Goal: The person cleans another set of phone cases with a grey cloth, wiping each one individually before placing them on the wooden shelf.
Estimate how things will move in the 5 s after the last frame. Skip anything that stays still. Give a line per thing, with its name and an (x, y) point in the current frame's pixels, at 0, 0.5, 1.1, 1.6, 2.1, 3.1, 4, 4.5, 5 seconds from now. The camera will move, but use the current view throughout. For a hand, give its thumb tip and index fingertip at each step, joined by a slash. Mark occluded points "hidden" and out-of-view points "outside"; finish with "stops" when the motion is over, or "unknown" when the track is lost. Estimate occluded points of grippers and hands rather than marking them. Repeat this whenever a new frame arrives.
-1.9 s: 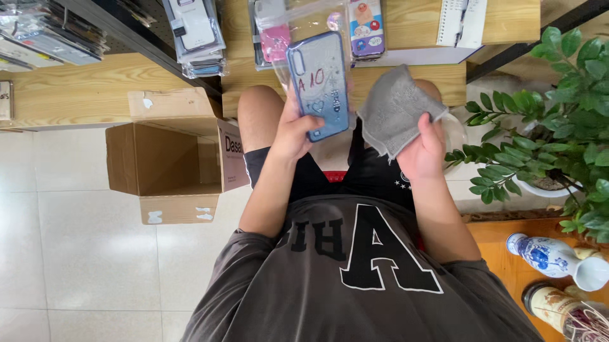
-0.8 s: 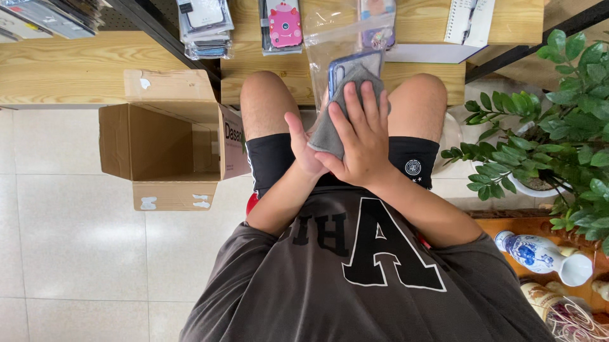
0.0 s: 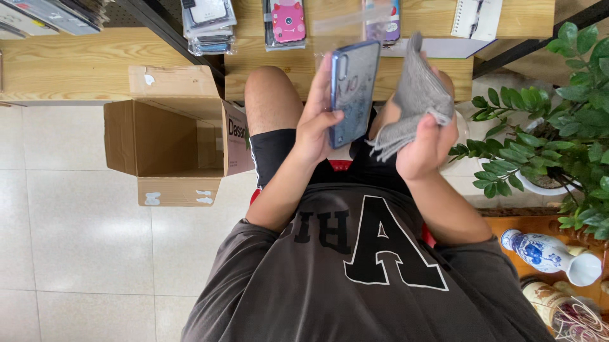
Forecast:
blue glitter phone case in clear bag: (354, 93) (372, 78) (332, 90) (330, 84) (328, 79) (349, 127) (345, 138) (348, 126) (337, 113)
grey cloth: (416, 98) (356, 101) (340, 149) (380, 110) (348, 141) (362, 84) (351, 83) (380, 107) (357, 103)
left hand: (344, 122)/(331, 61) (298, 112)/(341, 80) (317, 96)/(304, 52) (321, 103)/(292, 74) (322, 99)/(292, 70) (367, 153)/(368, 100) (337, 150)/(351, 90) (332, 112)/(316, 68) (330, 100)/(349, 81)
right hand: (423, 121)/(421, 78) (334, 140)/(324, 109) (344, 173)/(330, 159) (401, 100)/(391, 90) (360, 129)/(353, 124) (376, 106)/(362, 73) (351, 116)/(343, 87) (394, 95)/(377, 85) (370, 103)/(358, 108)

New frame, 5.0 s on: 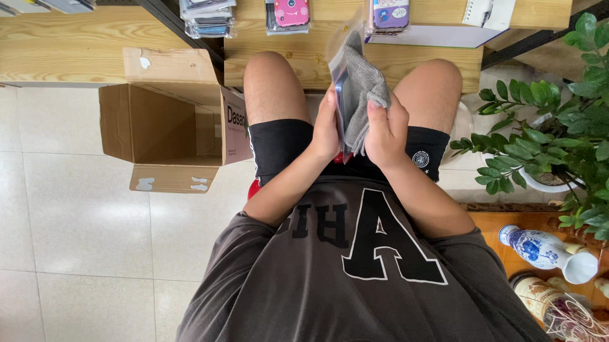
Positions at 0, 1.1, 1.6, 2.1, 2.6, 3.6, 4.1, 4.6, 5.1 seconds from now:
blue glitter phone case in clear bag: (340, 105) (346, 146) (336, 104) (329, 76) (354, 126) (354, 126) (340, 157) (332, 96) (291, 82)
grey cloth: (361, 95) (341, 61) (411, 46) (333, 122) (367, 65) (391, 56) (341, 73) (326, 142) (337, 152)
left hand: (333, 91)/(353, 70) (332, 102)/(353, 84) (320, 95)/(338, 54) (299, 86)/(345, 73) (358, 135)/(358, 83) (351, 136)/(335, 59) (308, 111)/(335, 93) (317, 97)/(314, 43) (262, 73)/(253, 40)
right hand: (374, 96)/(362, 101) (323, 119)/(317, 58) (423, 62)/(405, 45) (330, 173)/(306, 135) (381, 83)/(366, 49) (416, 53)/(393, 46) (318, 127)/(307, 80) (320, 178)/(306, 152) (347, 157)/(338, 145)

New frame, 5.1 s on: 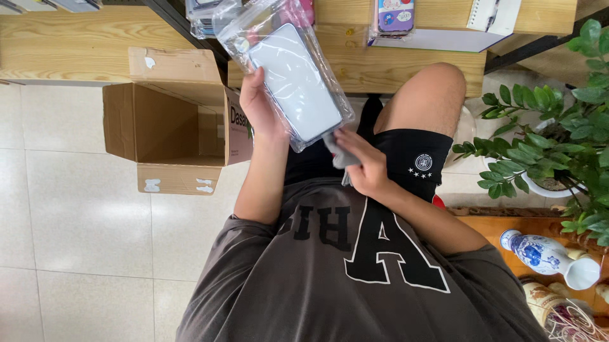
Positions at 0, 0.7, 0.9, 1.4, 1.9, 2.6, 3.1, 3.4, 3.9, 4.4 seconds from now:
blue glitter phone case in clear bag: (295, 84) (301, 102) (303, 113) (335, 108) (338, 92) (359, 63) (365, 80) (370, 58) (366, 64) (384, 90)
grey cloth: (340, 154) (357, 140) (374, 122) (366, 124) (373, 123) (361, 140) (358, 140) (359, 139) (360, 141) (448, 72)
left hand: (265, 74)/(258, 41) (282, 78)/(315, 40) (251, 109)/(327, 46) (312, 112)/(342, 71) (304, 63)/(350, 54) (335, 62)/(340, 44) (338, 77)/(342, 52) (340, 56)/(338, 41) (337, 55)/(335, 22) (352, 79)/(370, 32)
right hand: (349, 159)/(340, 147) (371, 139)/(366, 124) (395, 108)/(389, 106) (382, 108)/(376, 105) (382, 109)/(374, 106) (377, 119)/(369, 110) (373, 109)/(368, 104) (373, 110)/(366, 113) (373, 118)/(366, 115) (441, 104)/(455, 63)

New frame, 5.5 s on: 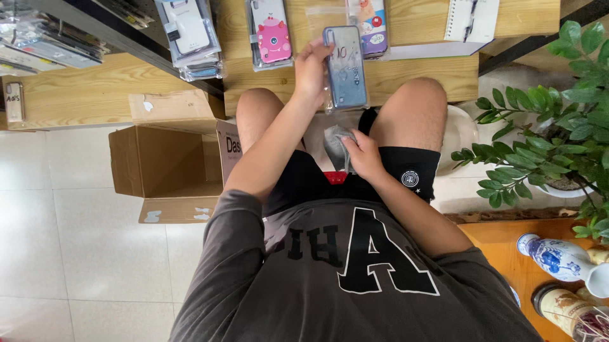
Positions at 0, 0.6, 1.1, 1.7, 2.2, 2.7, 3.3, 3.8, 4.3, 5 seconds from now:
blue glitter phone case in clear bag: (344, 67) (369, 15) (366, 27) stops
grey cloth: (338, 146) (327, 152) (328, 152) (330, 151) (347, 130) (362, 137) (391, 119) (362, 90) (317, 110) (324, 164)
pink monster phone case in clear bag: (271, 30) (271, 30) (271, 30) (262, 25) (302, 86) (332, 112) (338, 91) (342, 155) (308, 90) (294, 110)
left hand: (336, 44)/(335, 36) outside outside (288, 58)/(245, 24) (318, 136)/(279, 83) (325, 140)/(317, 100) (332, 128)/(319, 99) (341, 172)/(347, 109) (303, 132)/(332, 109) (276, 122)/(265, 74)
right hand: (344, 141)/(341, 138) (331, 147)/(325, 147) (331, 143)/(342, 155) (332, 142)/(339, 153) (375, 111)/(358, 106) (370, 131)/(360, 116) (410, 127)/(408, 108) (348, 144)/(339, 108) (302, 171)/(298, 129) (335, 175)/(330, 160)

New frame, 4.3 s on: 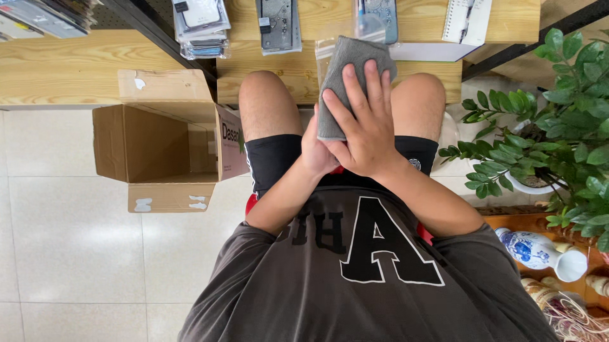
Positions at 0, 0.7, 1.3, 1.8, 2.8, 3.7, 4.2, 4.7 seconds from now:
grey cloth: (347, 81) (339, 142) (355, 66) (337, 127) (357, 87) (388, 69) (399, 72) (371, 95)
pink monster phone case in clear bag: (328, 66) (320, 82) (339, 152) (334, 79) (342, 163) (353, 119) (357, 118) (327, 89)
left hand: (321, 109)/(349, 88) (307, 89)/(289, 44) (296, 115)/(337, 81) (326, 112)/(314, 61) (360, 137)/(352, 92) (349, 134)/(350, 89) (347, 141)/(341, 80) (313, 101)/(333, 79)
right hand: (326, 143)/(325, 100) (350, 154)/(346, 138) (335, 124)/(322, 89) (324, 161)/(316, 144) (354, 133)/(338, 100) (386, 113)/(382, 73) (398, 75)/(394, 47) (395, 99)/(385, 81)

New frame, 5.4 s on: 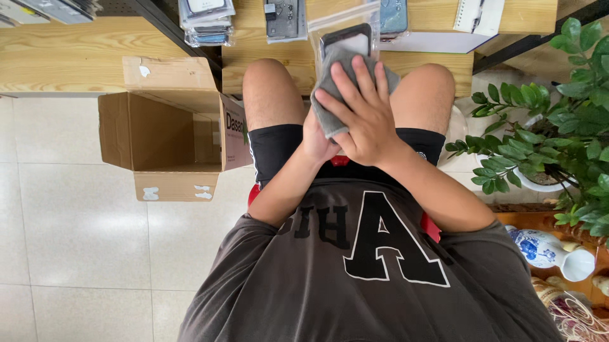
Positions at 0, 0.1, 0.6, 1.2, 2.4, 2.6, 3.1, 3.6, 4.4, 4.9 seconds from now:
grey cloth: (344, 87) (347, 65) (417, 34) (347, 100) (382, 61) (397, 68) (364, 65) (379, 104) (396, 89) hidden
pink monster phone case in clear bag: (346, 49) (337, 130) (354, 89) (348, 56) (358, 105) (356, 106) (348, 129) (338, 87) hidden hidden
left hand: (319, 93)/(351, 75) (329, 96)/(353, 81) (323, 92)/(359, 80) (312, 97)/(349, 80) (353, 126)/(363, 78) (348, 122)/(356, 74) (350, 121)/(360, 98) (334, 81)/(306, 52) unknown
right hand: (333, 133)/(315, 95) (336, 108)/(318, 74) (431, 28)/(426, 24) (338, 148)/(322, 105) (384, 67)/(367, 44) (408, 57)/(393, 43) (365, 97)/(353, 59) (396, 91)/(383, 91) (439, 62)/(421, 56) unknown

